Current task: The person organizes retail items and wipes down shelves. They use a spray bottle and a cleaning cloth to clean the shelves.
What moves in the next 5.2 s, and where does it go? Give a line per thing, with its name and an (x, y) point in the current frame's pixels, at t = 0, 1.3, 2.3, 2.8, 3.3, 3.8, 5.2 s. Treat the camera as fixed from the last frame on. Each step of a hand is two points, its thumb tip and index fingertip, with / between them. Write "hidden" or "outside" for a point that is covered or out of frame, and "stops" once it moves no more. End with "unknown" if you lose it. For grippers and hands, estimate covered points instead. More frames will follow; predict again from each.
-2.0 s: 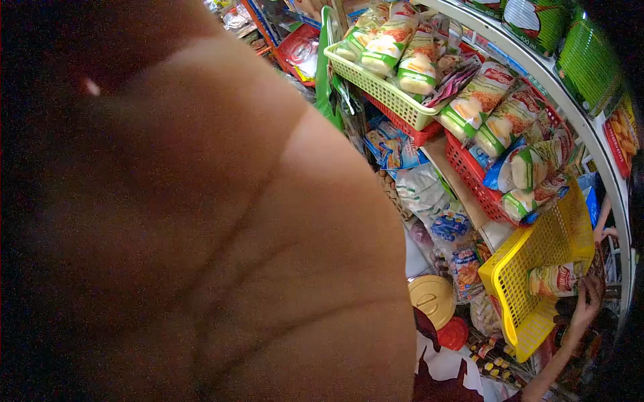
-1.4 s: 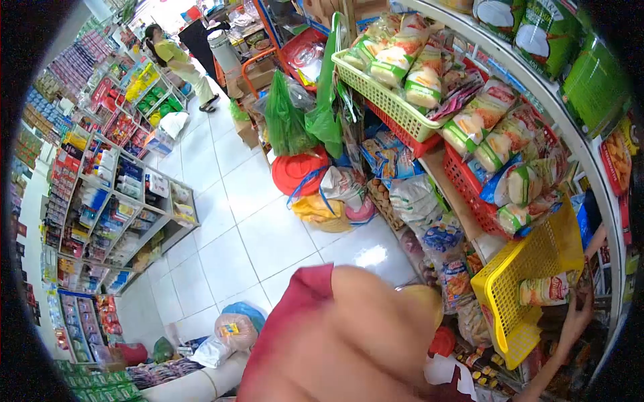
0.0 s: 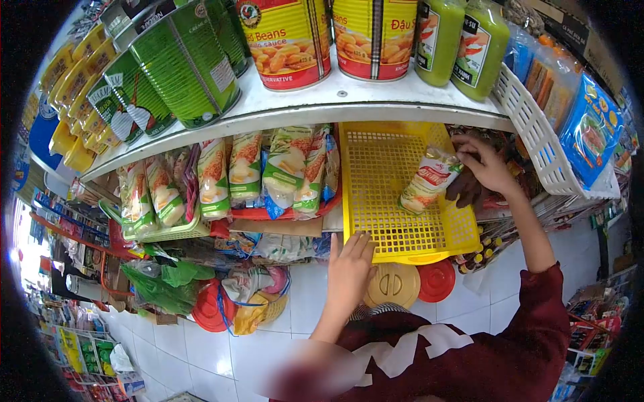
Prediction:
yellow plastic basket: (402, 196) (413, 242) (415, 272) (408, 263) (406, 254) stops
dark brown cleaning cloth: (465, 187) (474, 253) (479, 277) (477, 201) (463, 180) (477, 186) hidden
wrapped mayonnaise bottle with green cap: (430, 181) (451, 241) (449, 278) (452, 184) (440, 162) (446, 163) hidden
left hand: (378, 267)/(375, 246) (401, 342)/(400, 336) (404, 368)/(405, 364) (388, 360)/(388, 354) (387, 355)/(386, 348) (398, 360)/(395, 342) (300, 162)/(265, 150)
right hand: (456, 159)/(455, 149) (470, 229)/(468, 208) (462, 259)/(460, 241) (461, 170)/(460, 149) (450, 146)/(449, 130) (464, 150)/(469, 120) (509, 183)/(520, 169)

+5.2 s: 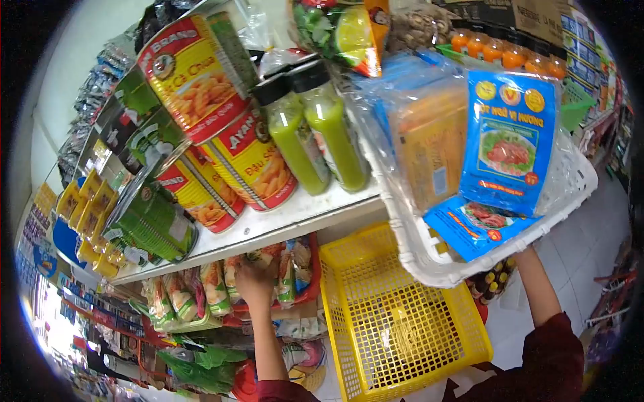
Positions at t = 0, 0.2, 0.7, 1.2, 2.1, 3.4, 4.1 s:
large wrapped mayonnaise bottle: (264, 261) (249, 269) (395, 345) (416, 233) (390, 255) stops
small wrapped mayonnaise bottle: (286, 276) (286, 276) (286, 276) (286, 276) (286, 276) (350, 256) (331, 250)
left hand: (273, 261)/(244, 256) (266, 274)/(239, 275) (378, 361)/(354, 347) (334, 370)/(304, 359) (266, 307)/(253, 304) (341, 357)/(322, 340) (295, 343)/(286, 337)
right hand: (485, 211)/(495, 189) (488, 212)/(497, 193) (428, 346)/(406, 321) (434, 226)/(434, 206) (446, 230)/(449, 203) (354, 261)/(347, 240) (336, 258)/(355, 253)

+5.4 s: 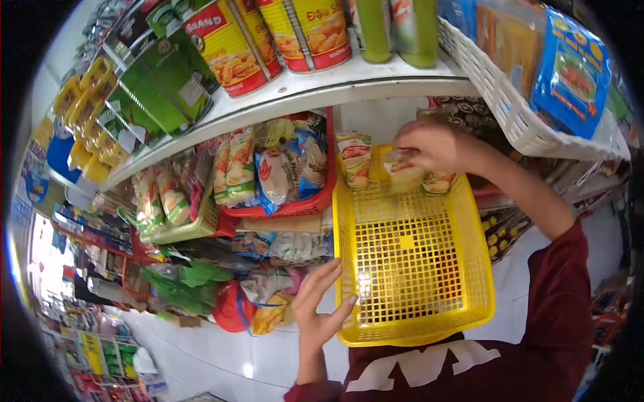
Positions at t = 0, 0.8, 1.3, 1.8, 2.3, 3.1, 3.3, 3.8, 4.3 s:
large wrapped mayonnaise bottle: (439, 179) (439, 179) (431, 168) (425, 166) stops
wrapped mayonnaise bottle with green cap: (402, 169) (404, 158) (395, 152) (395, 152) (395, 152) (395, 152) (395, 152) (395, 150) (403, 139)
wrapped mayonnaise bottle with green cap: (240, 166) (240, 166) (240, 166) (234, 165) (367, 262) (407, 166) stops
left hand: (354, 296)/(339, 270) (317, 292)/(316, 285) (231, 190)/(221, 192) (243, 190)/(220, 187) (350, 316)/(313, 310) (336, 317)/(300, 300) (340, 311)/(307, 293) (345, 310)/(321, 294) (342, 316)/(346, 286)
right hand: (408, 158)/(401, 145) (415, 131)/(412, 127) (429, 143)/(422, 128) (470, 168)/(466, 162) (418, 245)/(398, 207) (417, 153)/(406, 134) (423, 153)/(417, 133) (400, 205)/(388, 192) (395, 188)/(393, 180)

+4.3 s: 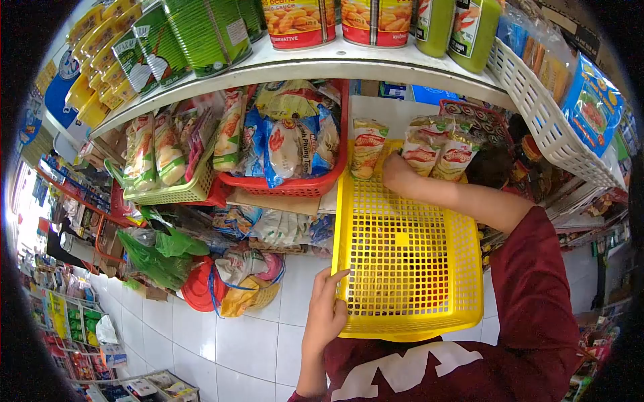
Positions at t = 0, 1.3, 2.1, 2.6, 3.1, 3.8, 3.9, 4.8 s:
yellow plastic basket: (404, 240) (390, 235) (390, 235) (390, 235) (401, 235) (400, 238) stops
wrapped mayonnaise bottle with green cap: (229, 131) (228, 127) (389, 218) (443, 227) (449, 203) (453, 179) (452, 180) (448, 175)
left hand: (337, 304)/(345, 273) (245, 145)/(227, 149) (364, 255)/(334, 236) (389, 322)/(306, 310) (340, 288)/(322, 274) (344, 284)/(330, 274) (339, 282)/(327, 270) (153, 161)/(133, 176)
right hand: (399, 185)/(398, 176) (397, 244)/(391, 230) (446, 265)/(425, 208) (478, 219)/(476, 193) (475, 185)/(475, 174) (474, 154)/(472, 141) (476, 153)/(476, 139) (453, 225)/(444, 213)

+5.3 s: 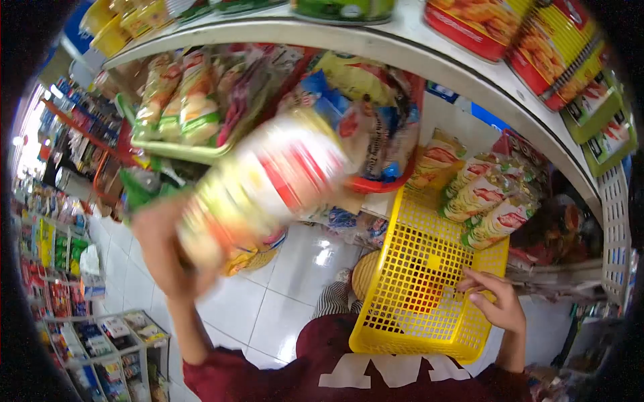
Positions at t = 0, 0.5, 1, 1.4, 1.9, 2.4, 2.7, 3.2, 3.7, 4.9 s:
wrapped mayonnaise bottle with green cap: (264, 186) (495, 270) (478, 224) (474, 218) stops
left hand: (215, 230)/(187, 205) (409, 311)/(397, 260) (386, 291)/(395, 259) (310, 276)/(253, 216) (169, 313)/(117, 269) (175, 314)/(136, 282) (170, 329)/(135, 298) (111, 363)/(86, 340) (89, 375)/(68, 353) (35, 251)/(29, 233)
right hand: (472, 303)/(468, 273) (513, 288)/(533, 268) (490, 227)/(498, 202) (493, 212)/(509, 185) (503, 219)/(528, 197) (509, 226)/(527, 206) (509, 226)/(522, 207) (579, 273)/(602, 242) (545, 177)/(582, 141) (566, 184)/(587, 155)

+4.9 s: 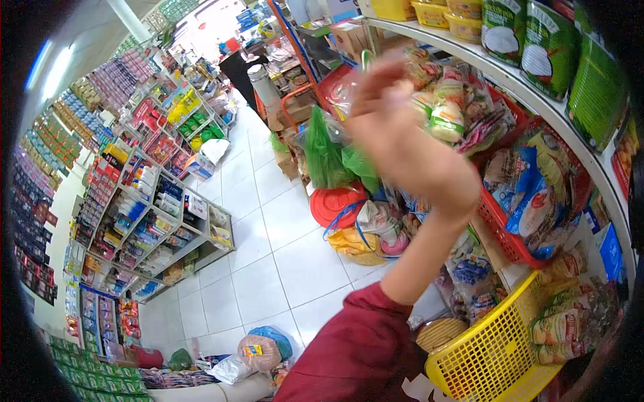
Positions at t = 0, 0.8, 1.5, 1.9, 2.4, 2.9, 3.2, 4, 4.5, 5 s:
wrapped mayonnaise bottle with green cap: (448, 113) (448, 94) (485, 204) (520, 352) (544, 370) (560, 361) stops
left hand: (404, 89)/(383, 70) (462, 116)/(438, 96) (445, 237)/(443, 180) (466, 365)/(504, 332) (491, 346)/(518, 306) (485, 336)/(512, 304) (517, 383)/(527, 379) (524, 252)/(527, 249) (426, 98)/(407, 80) (425, 102)/(417, 101)

